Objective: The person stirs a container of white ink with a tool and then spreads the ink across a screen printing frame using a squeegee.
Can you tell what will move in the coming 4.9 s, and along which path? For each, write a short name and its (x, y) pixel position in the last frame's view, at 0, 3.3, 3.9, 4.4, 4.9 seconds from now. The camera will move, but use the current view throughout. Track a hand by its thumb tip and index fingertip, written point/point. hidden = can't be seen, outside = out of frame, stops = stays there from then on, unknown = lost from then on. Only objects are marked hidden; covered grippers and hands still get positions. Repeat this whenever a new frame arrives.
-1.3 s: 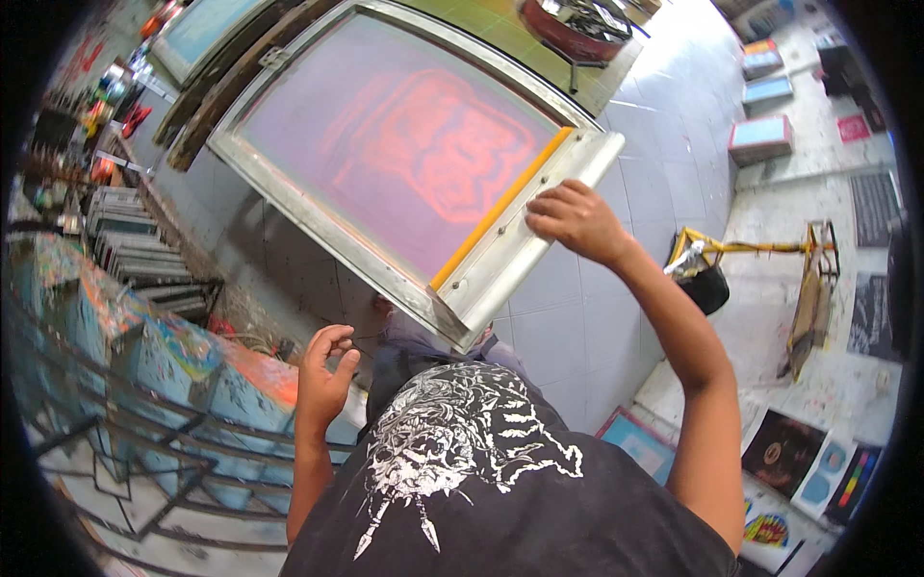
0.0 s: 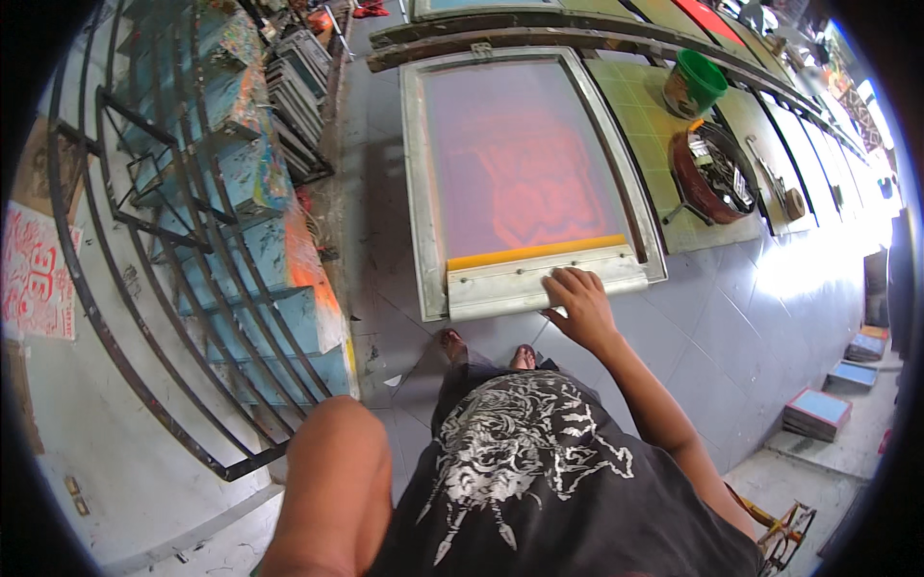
left hand: outside (105, 457)/(46, 405) (238, 257)/(244, 207) (257, 120)/(272, 97) (285, 58)/(295, 56)
right hand: (547, 313)/(547, 280) (419, 218)/(397, 185) (255, 219)/(257, 235) (283, 90)/(268, 109) (300, 41)/(287, 60)

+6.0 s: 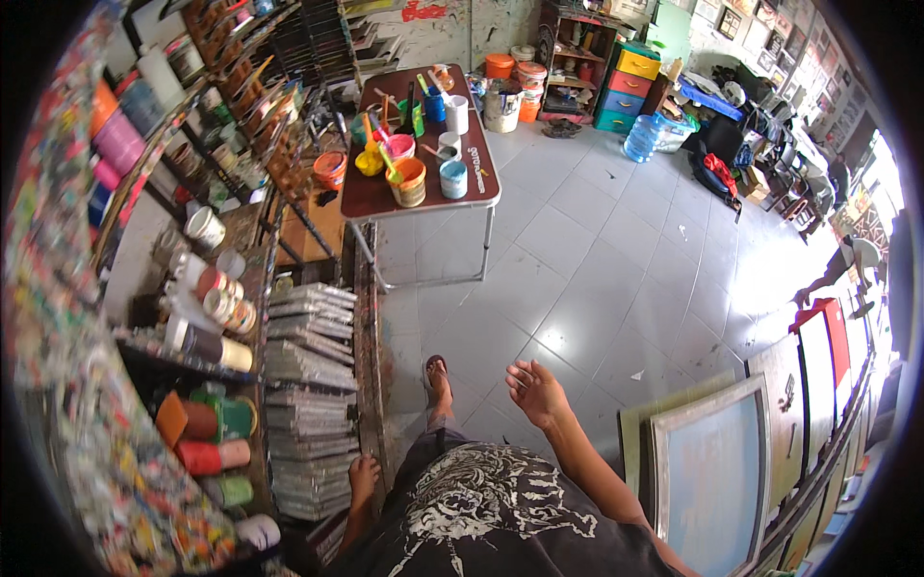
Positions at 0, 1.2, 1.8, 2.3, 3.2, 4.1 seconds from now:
white plastic ink container: (456, 114) (435, 172) (449, 183) (482, 173) (581, 217) (574, 325)
metal ink spatula: (439, 87) (435, 90) (444, 73) (476, 64) (635, 106) (622, 196)
left hand: (364, 451)/(370, 453) (468, 142)/(441, 147) (470, 132)/(451, 136) (499, 115)/(482, 122) (623, 151)/(642, 155) (617, 269)/(641, 301)
right hand: (534, 361)/(518, 364) (631, 162)/(630, 171) (587, 117)/(588, 123) (496, 60)/(479, 60) (681, 31)/(663, 42) (679, 55)/(659, 85)

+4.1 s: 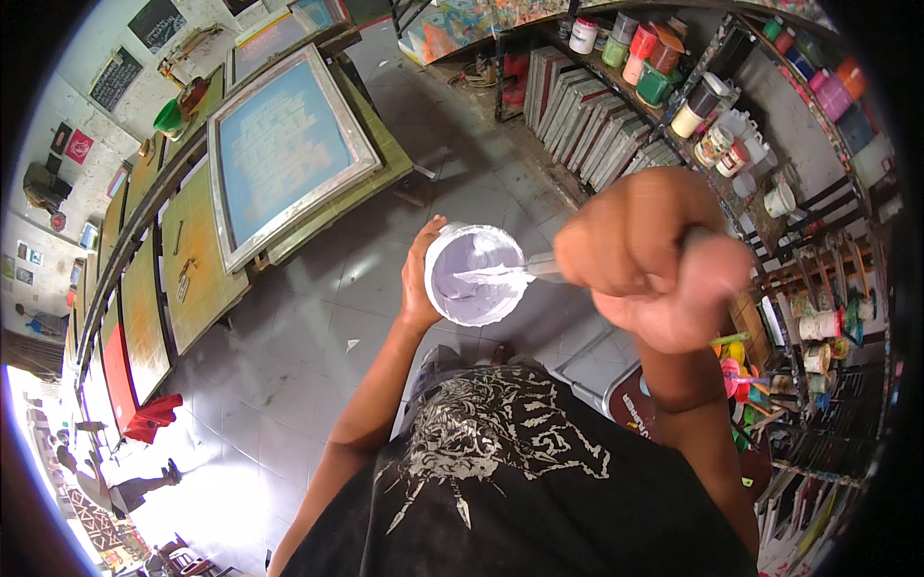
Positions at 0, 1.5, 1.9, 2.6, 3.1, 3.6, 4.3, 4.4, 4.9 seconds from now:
white plastic ink container: (474, 274) (459, 48) (421, 12) outside outside outside outside outside outside
metal ink spatula: (537, 267) outside outside outside outside outside outside outside outside
left hand: (475, 273)/(439, 232) (466, 61)/(433, 42) (423, 19)/(399, 6) outside outside outside outside outside outside
right hand: (725, 272)/(654, 274) outside outside outside outside outside outside outside outside

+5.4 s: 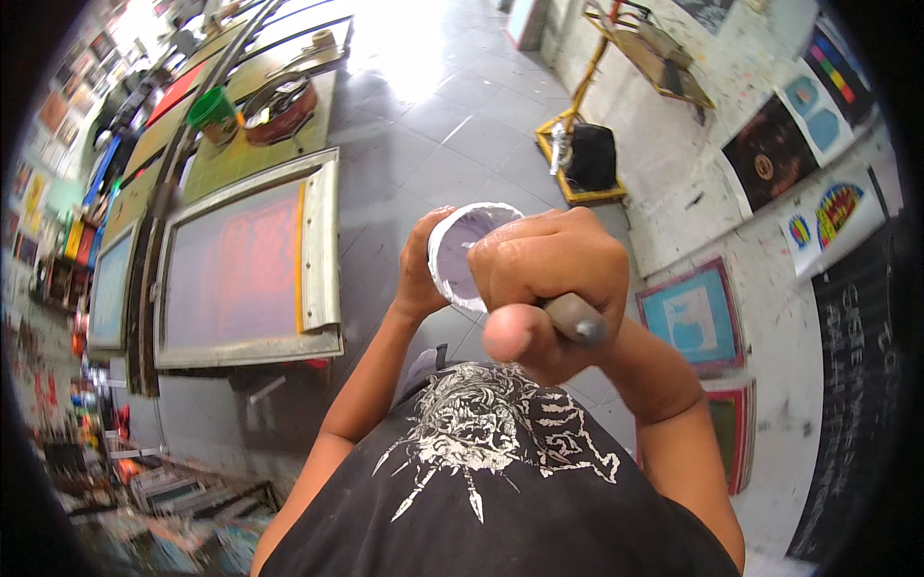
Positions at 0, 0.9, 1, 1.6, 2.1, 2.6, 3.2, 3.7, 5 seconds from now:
white plastic ink container: (462, 254) (409, 308) (396, 301) (346, 291) (338, 246) (325, 255) (317, 269) (293, 252) (301, 273)
metal ink spatula: (556, 310) (406, 299) (381, 308) (310, 213) (331, 91) (251, 89) (231, 119) (247, 85) (234, 139)
left hand: (483, 276)/(442, 214) (415, 306)/(360, 288) (399, 304)/(342, 284) (381, 306)/(315, 293) (356, 263)/(331, 253) (338, 241)/(311, 236) (281, 286)/(290, 257) (274, 269)/(276, 245) (279, 321)/(278, 291)
right hand: (510, 369)/(552, 312) (420, 363)/(475, 307) (534, 409)/(512, 325) (335, 112)/(373, 162) outside/(393, 71) outside/(336, 64) (266, 40)/(284, 93) (286, 29)/(297, 75) (240, 87)/(268, 116)

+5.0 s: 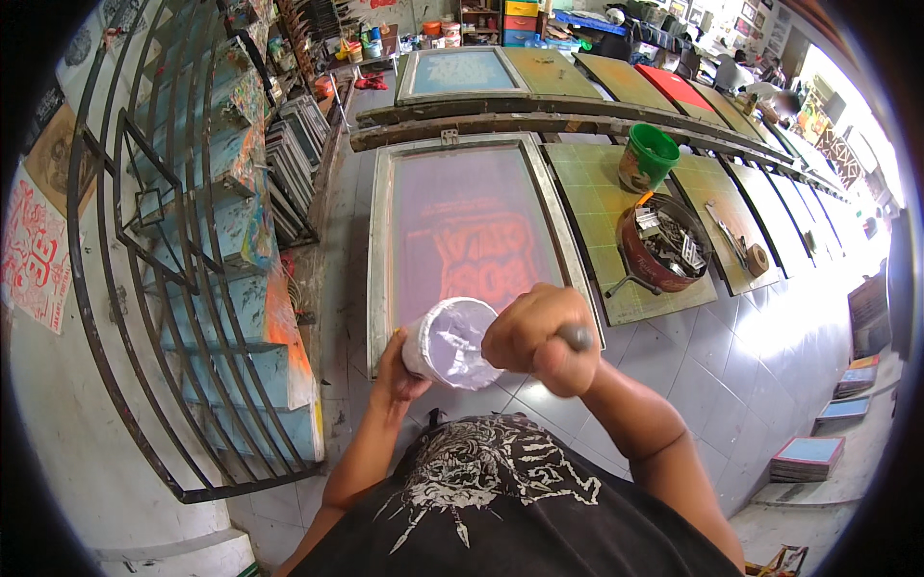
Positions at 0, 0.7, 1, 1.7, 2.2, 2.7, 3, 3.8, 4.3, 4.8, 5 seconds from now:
white plastic ink container: (452, 345) (419, 325) (405, 325) (405, 328) (397, 310) (406, 341) (397, 327) (404, 320) (410, 322) (409, 310) (404, 304)
metal ink spatula: (481, 346) (493, 318) (485, 316) (482, 356) (484, 305) (480, 349) (477, 340) (445, 340) (463, 305) (471, 323) (469, 319)
left hand: (397, 326)/(435, 318) (360, 308)/(396, 291) (351, 317)/(368, 292) (351, 314)/(371, 286) (342, 302)/(376, 283) (351, 312)/(387, 289) (346, 307)/(379, 279) (354, 295)/(386, 284) (358, 300)/(387, 279) (356, 286)/(390, 267) (348, 283)/(388, 272)
right hand: (547, 356)/(549, 365) (518, 363)/(511, 318) (549, 337)/(543, 328) (512, 363)/(516, 387) (547, 325)/(560, 316) (521, 357)/(527, 347) (515, 354)/(516, 370) (502, 369)/(503, 361) (515, 318)/(512, 311) (511, 334)/(513, 339) (511, 328)/(507, 338)

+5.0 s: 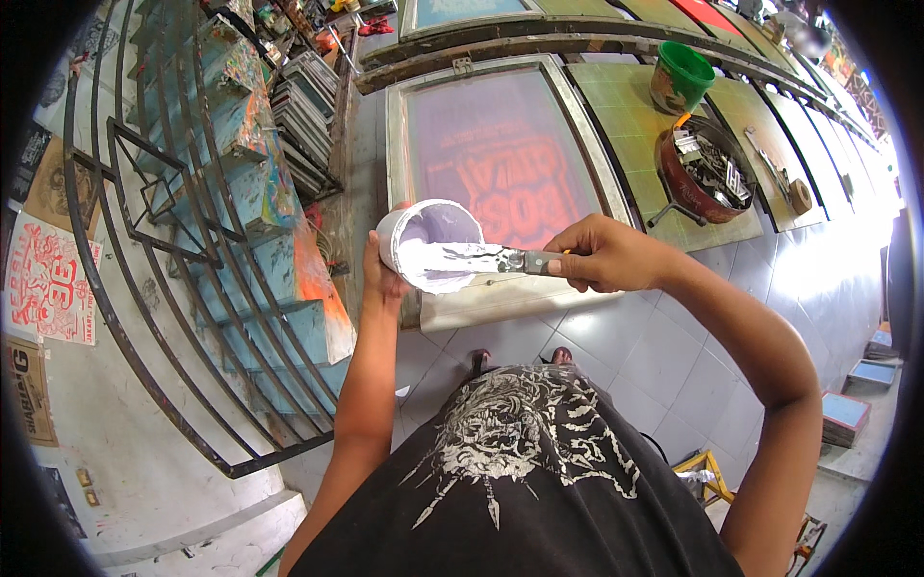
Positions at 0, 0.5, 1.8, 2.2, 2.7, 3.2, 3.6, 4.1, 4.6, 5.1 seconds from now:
white plastic ink container: (430, 245) (420, 223) (427, 103) (420, 104) (390, 114) (376, 122) (374, 123) (362, 135) (350, 148) (335, 158)
metal ink spatula: (500, 260) (492, 240) (547, 92) (527, 114) (484, 130) (450, 125) (525, 112) (516, 126) (458, 132) (460, 131)
left hand: (366, 231)/(409, 213) (360, 226)/(396, 207) (392, 111)/(409, 110) (385, 112)/(403, 110) (352, 126)/(373, 121) (340, 136)/(362, 128) (337, 141)/(361, 131) (326, 152)/(349, 143) (314, 168)/(336, 158) (301, 182)/(323, 168)
right hand: (548, 269)/(544, 279) (554, 254)/(549, 267) (577, 108)/(584, 120) (556, 144)/(555, 145) (497, 165)/(500, 163) (474, 151)/(476, 151) (546, 134)/(545, 136) (528, 156)/(531, 156) (475, 166)/(479, 171) (491, 154)/(491, 151)

